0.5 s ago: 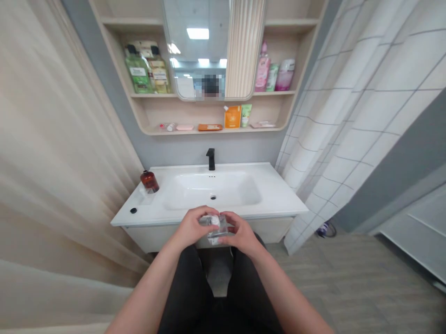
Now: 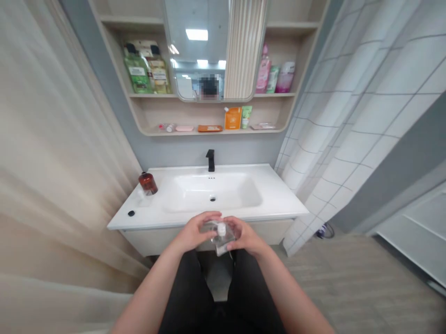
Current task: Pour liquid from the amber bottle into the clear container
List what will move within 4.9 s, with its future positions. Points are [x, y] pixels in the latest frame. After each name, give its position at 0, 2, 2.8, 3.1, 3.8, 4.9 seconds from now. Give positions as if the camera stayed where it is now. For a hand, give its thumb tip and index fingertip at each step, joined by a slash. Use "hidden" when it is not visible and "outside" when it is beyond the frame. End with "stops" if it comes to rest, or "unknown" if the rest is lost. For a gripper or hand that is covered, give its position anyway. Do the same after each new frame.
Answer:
clear plastic bottle: [222, 238] [274, 190] stops
clear plastic bottle: [144, 198] hidden [210, 197] stops
right hand: [227, 248]/[223, 221] [229, 202]/[229, 199] [213, 208]/[212, 193] stops

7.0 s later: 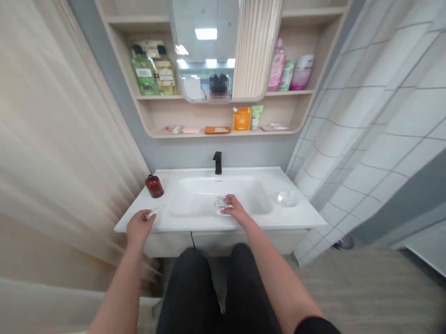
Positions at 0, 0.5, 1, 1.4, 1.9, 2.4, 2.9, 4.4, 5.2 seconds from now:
amber bottle: [155, 186] [155, 186] [156, 185] [168, 181] [199, 195] [204, 199] [206, 201] [201, 197] [201, 197]
left hand: [156, 214]/[152, 213] [152, 213]/[144, 210] [164, 183]/[148, 180] [175, 183]/[162, 176] [204, 198]/[197, 188] [208, 204]/[203, 192] [209, 206]/[208, 193] [205, 203]/[213, 193] [205, 202]/[213, 193]

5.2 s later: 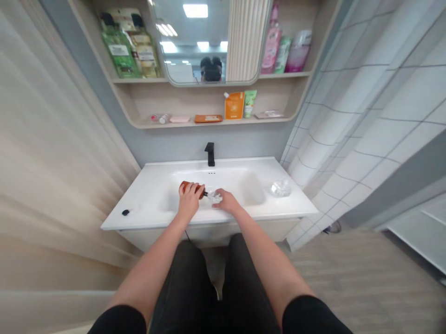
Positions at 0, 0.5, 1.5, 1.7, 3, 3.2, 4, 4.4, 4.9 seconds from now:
amber bottle: [192, 190] [193, 189] [194, 185] [194, 184] [196, 178] [197, 177] [201, 174] [203, 172] [206, 171]
left hand: [197, 196]/[205, 186] [196, 195]/[205, 186] [198, 193]/[207, 184] [198, 192]/[207, 184] [201, 188]/[212, 181] [202, 187]/[213, 180] [206, 184]/[216, 179] [209, 182]/[218, 178] [211, 183]/[222, 180]
right hand: [213, 206]/[215, 194] [213, 206]/[215, 194] [212, 205]/[215, 192] [212, 205]/[215, 192] [214, 203]/[217, 190] [214, 202]/[218, 190] [214, 200]/[219, 188] stops

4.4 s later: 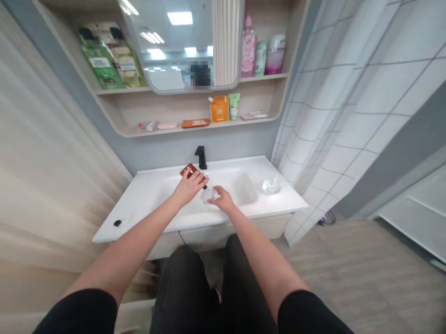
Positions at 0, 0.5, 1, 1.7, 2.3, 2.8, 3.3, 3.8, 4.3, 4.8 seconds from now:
amber bottle: [193, 175] [196, 174] [194, 175] [151, 185] [128, 191] stops
white pump top with tube: [127, 219] [127, 219] [127, 219] hidden hidden hidden [133, 214] [189, 194] [192, 194] [197, 199]
left hand: [199, 185]/[209, 180] [201, 186]/[212, 182] [199, 186]/[210, 180] [155, 182]/[143, 177] [135, 191]/[123, 187] [123, 221]/[116, 215] [138, 217]/[134, 212] [191, 193]/[191, 191] [194, 194]/[194, 193] [202, 199]/[201, 196]
right hand: [207, 201]/[212, 189] [207, 201]/[212, 189] [207, 201]/[212, 190] [208, 202]/[212, 192] [208, 202]/[212, 192] [208, 202]/[212, 192] [207, 204]/[211, 193] [208, 206]/[211, 194] [209, 206]/[211, 193] [205, 209]/[206, 196]

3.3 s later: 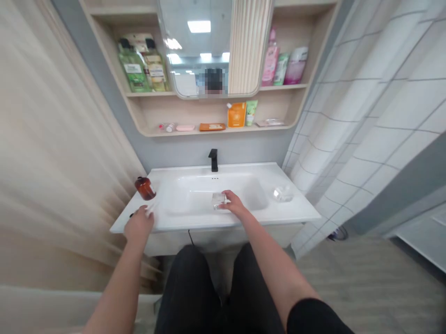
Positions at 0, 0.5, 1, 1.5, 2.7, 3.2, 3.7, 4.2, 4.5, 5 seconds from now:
white pump top with tube: [149, 210] [203, 195] [206, 196] [209, 201] stops
left hand: [152, 213]/[149, 208] [204, 195]/[204, 192] [207, 196]/[206, 195] [214, 202]/[213, 199] [212, 201]/[216, 196] stops

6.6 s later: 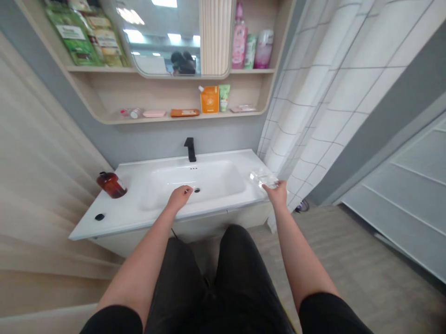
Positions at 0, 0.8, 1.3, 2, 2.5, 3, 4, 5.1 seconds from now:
amber bottle: [111, 185] [111, 185] [111, 185] [111, 185] [116, 185] [186, 187] [199, 186] [198, 186]
black bottle cap: [100, 217] [100, 217] [94, 198] [84, 167] [103, 174] [173, 178] [184, 186] [185, 187]
clear plastic bottle: [269, 183] [261, 176] stops
left hand: [192, 189]/[192, 191] [192, 190]/[193, 188] [125, 199]/[121, 191] [95, 170]/[90, 167] [112, 176]/[103, 172] [180, 181]/[172, 176] [184, 186]/[184, 185] [186, 184]/[185, 186]
right hand: [263, 185]/[276, 182] [233, 186]/[234, 183] [201, 190]/[203, 195] [205, 190]/[204, 191] [204, 191]/[204, 192] [197, 203]/[197, 184] [204, 190]/[205, 180] [205, 184]/[206, 180]

